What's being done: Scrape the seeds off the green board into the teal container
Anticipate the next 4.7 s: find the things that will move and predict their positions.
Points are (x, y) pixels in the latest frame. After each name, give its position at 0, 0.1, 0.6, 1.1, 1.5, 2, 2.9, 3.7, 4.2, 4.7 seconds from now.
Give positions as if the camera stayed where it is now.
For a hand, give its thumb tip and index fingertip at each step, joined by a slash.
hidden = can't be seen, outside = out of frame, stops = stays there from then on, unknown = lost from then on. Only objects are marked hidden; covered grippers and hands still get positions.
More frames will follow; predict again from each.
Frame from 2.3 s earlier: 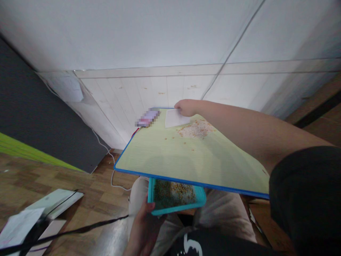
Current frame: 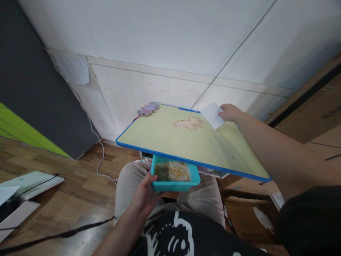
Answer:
white scraper card: (213, 115) (211, 114) (197, 116) (184, 117) (184, 118) (182, 119) (179, 121) (176, 127) (175, 131) (152, 124)
teal plastic container: (175, 174) (175, 174) (172, 174) (168, 173) stops
pile of seeds: (188, 124) (188, 124) (187, 125) (186, 125) (185, 125) (183, 127) (180, 129) (177, 137) (176, 140) (174, 140)
left hand: (158, 177)/(160, 169) (158, 177)/(160, 170) (155, 177)/(157, 169) (151, 177)/(152, 167) stops

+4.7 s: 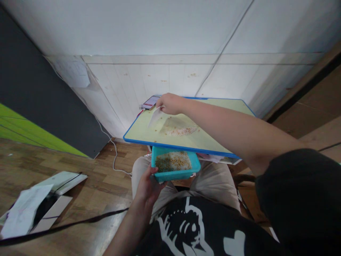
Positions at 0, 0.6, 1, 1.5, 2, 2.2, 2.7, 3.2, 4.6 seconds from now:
white scraper card: (156, 117) (168, 130) (172, 127) (207, 116) (203, 123) (203, 126) (199, 135) (194, 133) (185, 128)
pile of seeds: (180, 132) (181, 131) (183, 131) (183, 131) (183, 131) (183, 131) (183, 135) stops
right hand: (163, 110)/(157, 112) (175, 123)/(168, 126) (179, 118)/(173, 122) (212, 112)/(209, 111) (207, 124)/(203, 123) (208, 126)/(204, 125) (206, 134)/(201, 132) (203, 130)/(199, 128) (195, 126)/(190, 128)

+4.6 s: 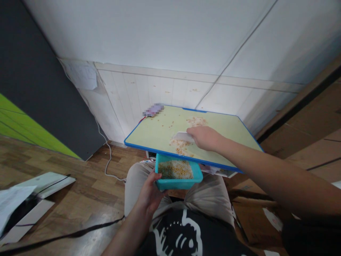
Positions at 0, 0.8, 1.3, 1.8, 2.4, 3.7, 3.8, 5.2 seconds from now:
white scraper card: (184, 137) (185, 144) (185, 146) (184, 145) (184, 148) (196, 147) (195, 148) (176, 105)
teal plastic container: (178, 172) (178, 172) (178, 172) (179, 172) (179, 172) (180, 172) (180, 172) (165, 170)
pile of seeds: (182, 146) (183, 151) (182, 153) (183, 154) (185, 157) (192, 157) (191, 158) (197, 124)
left hand: (162, 174)/(163, 167) (162, 175)/(162, 167) (162, 174)/(163, 168) (163, 175)/(164, 168) (163, 175)/(163, 168) (164, 176)/(164, 168) (164, 175)/(164, 168) (148, 176)/(147, 168)
right hand: (194, 137)/(189, 138) (195, 143)/(190, 144) (194, 146)/(190, 146) (193, 145)/(190, 145) (193, 146)/(190, 147) (203, 144)/(196, 145) (201, 144)/(195, 146) (179, 104)/(177, 101)

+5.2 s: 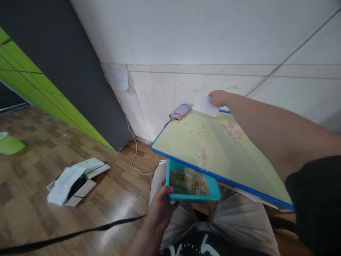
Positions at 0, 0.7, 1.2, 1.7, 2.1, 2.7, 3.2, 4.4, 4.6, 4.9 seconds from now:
white scraper card: (206, 105) (196, 112) (182, 116) (194, 127) (206, 139) (217, 110) (212, 120) (206, 135) (204, 139) (201, 143)
left hand: (172, 188)/(171, 176) (168, 185)/(165, 173) (169, 184)/(166, 172) (170, 182)/(169, 170) (171, 182)/(170, 171) (173, 182)/(170, 172) (173, 182)/(171, 171) (176, 188)/(175, 179) stops
right hand: (209, 105)/(207, 100) (200, 111)/(197, 111) (189, 112)/(186, 115) (202, 121)/(201, 125) (216, 134)/(216, 138) (220, 109)/(219, 105) (215, 119)/(211, 119) (209, 134)/(205, 134) (208, 137)/(202, 137) (205, 141)/(200, 141)

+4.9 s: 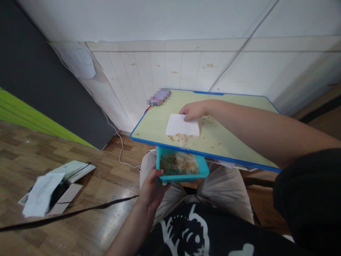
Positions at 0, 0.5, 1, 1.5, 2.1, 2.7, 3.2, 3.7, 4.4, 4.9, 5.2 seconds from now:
white scraper card: (183, 126) (182, 131) (182, 136) (180, 136) (137, 127) (158, 139) (186, 124) (229, 121) (214, 128) (204, 140) (200, 145)
teal plastic container: (182, 165) (181, 165) (182, 165) (182, 165) (173, 167) (173, 165) (181, 167) (185, 167) (191, 168) stops
left hand: (164, 171)/(164, 163) (164, 171)/(164, 163) (164, 171)/(164, 162) (165, 171)/(164, 160) (156, 173)/(156, 166) (156, 171)/(155, 161) (165, 171)/(165, 161) (169, 171)/(168, 162) (174, 173)/(173, 162) stops
right hand: (186, 123)/(182, 124) (186, 128)/(181, 130) (186, 132)/(181, 132) (187, 132)/(183, 131) (145, 119)/(144, 123) (168, 130)/(167, 134) (199, 121)/(194, 120) (240, 118)/(231, 118) (221, 127)/(213, 126) (211, 136)/(206, 137) (209, 138)/(203, 139)

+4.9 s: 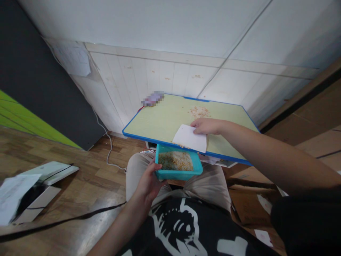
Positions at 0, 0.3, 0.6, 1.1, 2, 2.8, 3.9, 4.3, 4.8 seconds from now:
white scraper card: (190, 139) (187, 143) (185, 126) (179, 138) (218, 101) (205, 106) (196, 112) (193, 115) (189, 121)
pile of seeds: (199, 112) (199, 112) (199, 112) (199, 112) (199, 112) (201, 110) (198, 118) (195, 123) (192, 130)
right hand: (196, 135)/(192, 136) (194, 136)/(189, 137) (192, 122)/(187, 122) (183, 133)/(178, 135) (224, 97)/(221, 94) (211, 104)/(205, 102) (203, 110)/(196, 108) (200, 114)/(193, 112) (197, 119)/(189, 118)

